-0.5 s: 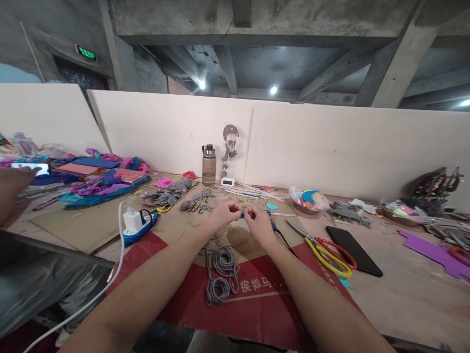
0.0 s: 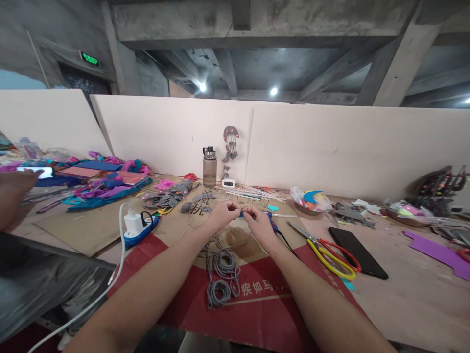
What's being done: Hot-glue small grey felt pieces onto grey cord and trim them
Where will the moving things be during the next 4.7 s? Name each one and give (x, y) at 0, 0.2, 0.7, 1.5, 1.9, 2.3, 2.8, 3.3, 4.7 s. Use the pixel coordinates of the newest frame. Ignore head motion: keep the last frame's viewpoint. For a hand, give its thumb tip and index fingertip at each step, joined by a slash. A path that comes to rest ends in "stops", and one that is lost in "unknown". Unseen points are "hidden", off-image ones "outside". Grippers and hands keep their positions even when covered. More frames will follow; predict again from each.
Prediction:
small blue-backed grey felt piece: (242, 214) (242, 214) (243, 214) (223, 198) (209, 192) (207, 191) (224, 196) stops
blue hot glue gun: (273, 224) (273, 224) (273, 224) (273, 224) (273, 224) (273, 224) (273, 224) (273, 224) (266, 195)
coiled grey cord: (224, 271) (224, 271) (224, 271) (225, 269) (237, 253) (228, 263) (230, 256) (233, 260) (232, 262)
left hand: (240, 212)/(240, 213) (241, 213)/(241, 213) (245, 211)/(243, 213) (223, 195)/(221, 196) (207, 190)/(207, 190) (207, 188)/(206, 189) (224, 193)/(221, 195) stops
right hand: (244, 213)/(242, 214) (244, 213)/(244, 216) (246, 211)/(248, 216) (236, 219)/(232, 222) (265, 198)/(259, 197) (230, 242)/(227, 251) (234, 235)/(233, 241) (234, 228)/(233, 236) (261, 208)/(261, 200)

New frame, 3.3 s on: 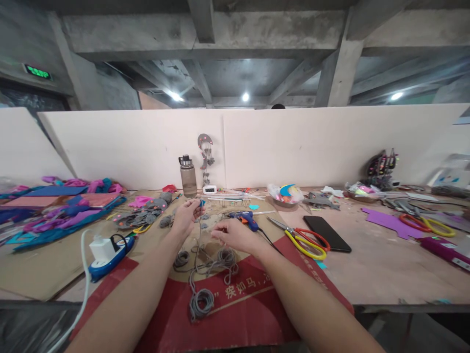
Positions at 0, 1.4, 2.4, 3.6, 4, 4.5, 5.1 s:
blue hot glue gun: (246, 218) (241, 196) (225, 202) stops
right hand: (214, 234)/(214, 242) (240, 210)/(239, 202) (225, 216)/(223, 209) (225, 214)/(225, 212) stops

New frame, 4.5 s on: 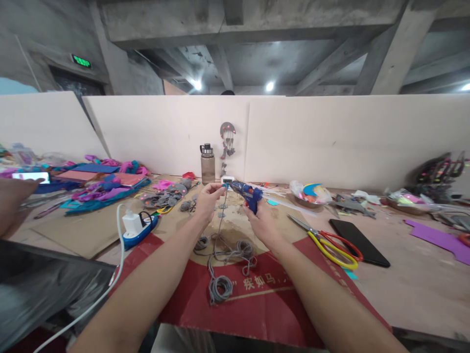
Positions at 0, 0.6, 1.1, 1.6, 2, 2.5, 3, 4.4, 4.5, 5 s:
small blue-backed grey felt piece: (225, 186) (226, 186) (226, 187) (226, 187) (226, 187) (226, 188) (227, 188) (229, 188) (230, 190) (238, 200)
blue hot glue gun: (248, 192) (249, 193) (248, 193) (249, 194) (257, 190) (248, 193) (249, 193) (261, 199) (264, 204) (275, 212)
left hand: (225, 188)/(223, 187) (225, 188)/(223, 187) (225, 188)/(223, 188) (225, 189)/(223, 188) (225, 188)/(223, 189) (224, 188)/(223, 189) (226, 188)/(223, 188) (227, 189)/(225, 190) (228, 190)/(227, 191) (236, 200)/(236, 201)
right hand: (247, 207)/(246, 204) (246, 207)/(246, 204) (245, 208)/(245, 205) (245, 208)/(245, 205) (251, 203)/(252, 201) (246, 207)/(244, 206) (246, 208)/(246, 206) (258, 208)/(263, 210) (262, 211)/(272, 212) (239, 202)/(245, 199)

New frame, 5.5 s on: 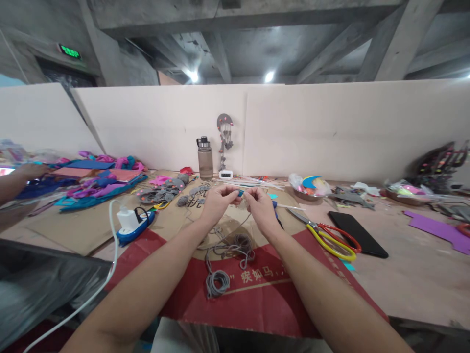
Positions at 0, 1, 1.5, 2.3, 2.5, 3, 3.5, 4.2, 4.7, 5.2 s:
left hand: (241, 192)/(239, 191) (241, 193)/(240, 194) (242, 194)/(241, 197) (242, 197)/(241, 199) (242, 198)/(240, 200) (241, 192)/(243, 198) (244, 196)/(242, 198) (242, 199)/(244, 199) (240, 201)/(246, 199) (239, 198)/(241, 200)

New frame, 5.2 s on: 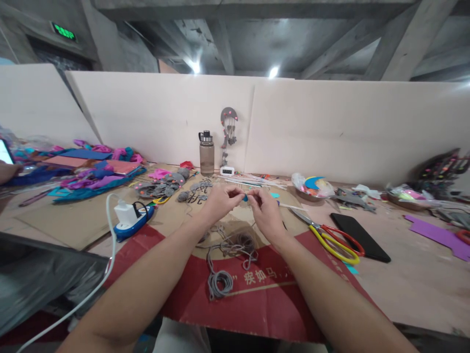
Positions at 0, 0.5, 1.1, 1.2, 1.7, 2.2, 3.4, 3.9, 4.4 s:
small blue-backed grey felt piece: (245, 198) (246, 199) (244, 196) (244, 196) (243, 196) (232, 186) (219, 176) (229, 180) (226, 177)
blue hot glue gun: (278, 204) (278, 204) (278, 204) (278, 204) (278, 204) (278, 204) (267, 204) (264, 193) (260, 179)
left hand: (244, 196)/(245, 198) (245, 198)/(246, 201) (243, 195)/(242, 196) (244, 194)/(242, 195) (243, 194)/(243, 195) (232, 182)/(230, 184) (218, 174)/(216, 175) (228, 178)/(226, 180) (226, 177)/(222, 177)
right hand: (251, 197)/(248, 197) (251, 197)/(248, 199) (250, 197)/(249, 199) (250, 196)/(249, 201) (251, 194)/(247, 204) (246, 196)/(247, 202) (269, 205)/(272, 208) (265, 199)/(266, 204) (255, 194)/(252, 189)

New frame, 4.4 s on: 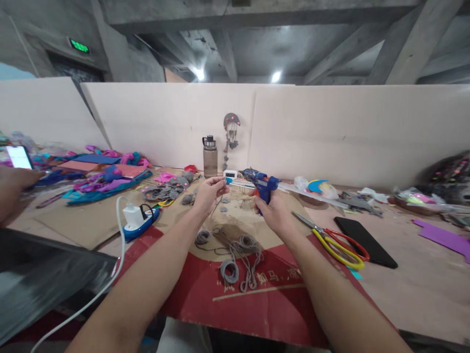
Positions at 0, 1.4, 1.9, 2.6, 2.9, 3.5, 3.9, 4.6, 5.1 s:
blue hot glue gun: (261, 182) (254, 190) stops

